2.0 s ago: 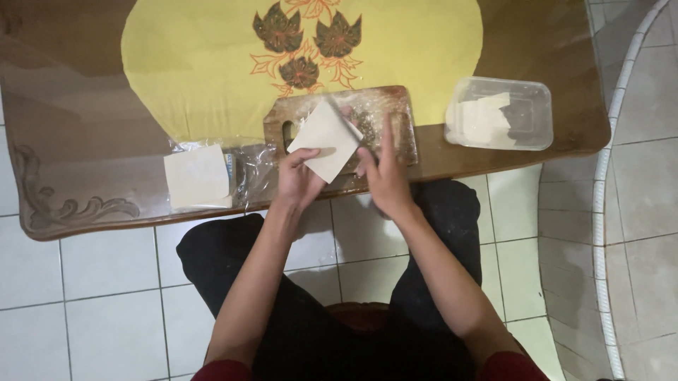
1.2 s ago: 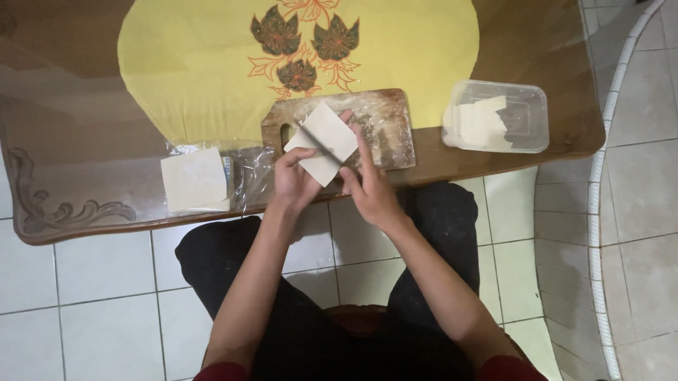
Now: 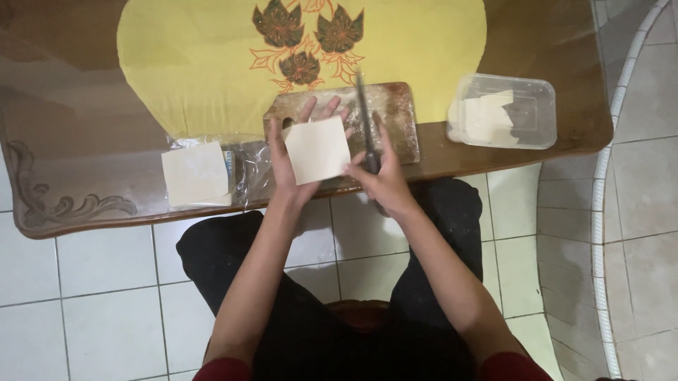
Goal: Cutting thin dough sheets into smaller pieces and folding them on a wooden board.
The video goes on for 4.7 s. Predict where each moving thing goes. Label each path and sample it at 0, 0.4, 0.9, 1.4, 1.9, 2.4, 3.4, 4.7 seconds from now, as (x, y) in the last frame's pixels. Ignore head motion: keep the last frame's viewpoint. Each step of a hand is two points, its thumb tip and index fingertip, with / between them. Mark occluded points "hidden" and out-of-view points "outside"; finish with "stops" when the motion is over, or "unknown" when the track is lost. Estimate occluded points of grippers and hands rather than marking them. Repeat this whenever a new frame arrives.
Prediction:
square pale dough sheet: (317, 149) (331, 138) (316, 140) (323, 140) (328, 142) (331, 141) (324, 138) (330, 140)
black-handled kitchen knife: (369, 143) (394, 139) (352, 148) (337, 160) (355, 144) (354, 143) (379, 144) (380, 135)
left hand: (269, 114)/(317, 97) (284, 125)/(321, 103) (267, 127)/(315, 96) (307, 148)/(323, 115) (317, 141)/(338, 102) (315, 149)/(332, 116) (308, 143)/(325, 95) (328, 150)/(335, 143)
right hand: (342, 167)/(376, 118) (357, 154)/(398, 129) (330, 175)/(371, 121) (341, 161)/(358, 119) (356, 143)/(385, 100) (353, 143)/(385, 102) (364, 138)/(402, 98) (373, 140)/(401, 103)

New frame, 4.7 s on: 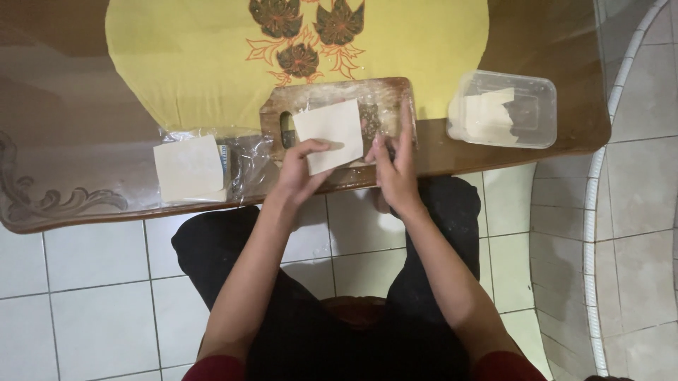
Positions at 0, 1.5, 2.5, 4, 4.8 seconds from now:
square pale dough sheet: (328, 135) (365, 130) (326, 128) (327, 129) (325, 135)
black-handled kitchen knife: (380, 132) (394, 158) (351, 136) (354, 128) (356, 129)
left hand: (326, 147)/(333, 138) (336, 125)/(371, 124) (333, 140)/(341, 112) (324, 150)/(335, 122) (325, 156)/(335, 137)
right hand: (374, 137)/(403, 99) (358, 153)/(378, 145) (358, 143)/(387, 106) (356, 126)/(384, 89) (357, 135)/(382, 99)

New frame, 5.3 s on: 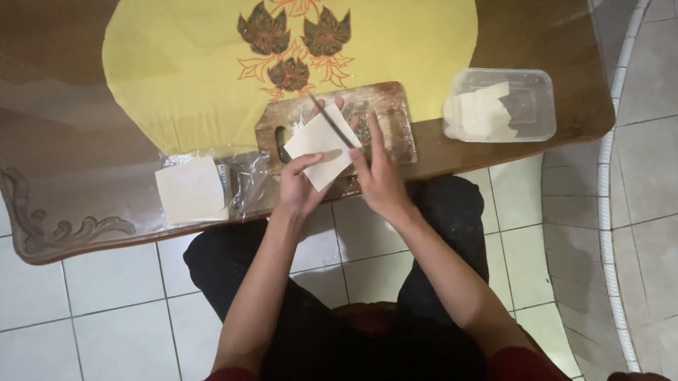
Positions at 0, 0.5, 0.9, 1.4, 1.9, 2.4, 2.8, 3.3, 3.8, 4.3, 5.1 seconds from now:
square pale dough sheet: (322, 146) (322, 146) (319, 144) (347, 148) (337, 132) (350, 153) (347, 168) (315, 133) (319, 135) (321, 138) (324, 140)
black-handled kitchen knife: (349, 144) (351, 139) (375, 130) (422, 115) (401, 118) (426, 103) (394, 122) (330, 152) (333, 158) (353, 139) (356, 137)
left hand: (325, 145)/(337, 117) (326, 155)/(337, 129) (317, 149)/(321, 98) (329, 147)/(349, 130) (310, 137)/(329, 122) (308, 146)/(358, 146) (348, 162)/(356, 167) (312, 155)/(318, 143) (314, 156)/(319, 148) (322, 160)/(329, 149) (322, 163)/(330, 150)
right hand: (352, 143)/(369, 107) (354, 140)/(368, 106) (367, 141)/(381, 114) (381, 132)/(409, 105) (366, 140)/(405, 108) (380, 135)/(421, 89) (364, 143)/(409, 90) (336, 164)/(357, 121) (335, 159)/(356, 116) (358, 149)/(381, 110) (360, 144)/(385, 101)

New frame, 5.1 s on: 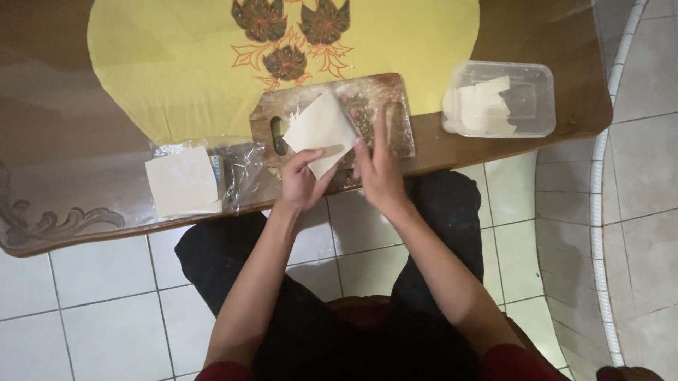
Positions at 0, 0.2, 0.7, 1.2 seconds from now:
black-handled kitchen knife: (354, 130) (333, 143) (346, 132) (346, 128)
right hand: (358, 137)/(384, 94) (337, 147)/(358, 105) (348, 137)/(372, 94) (347, 130)/(374, 89)

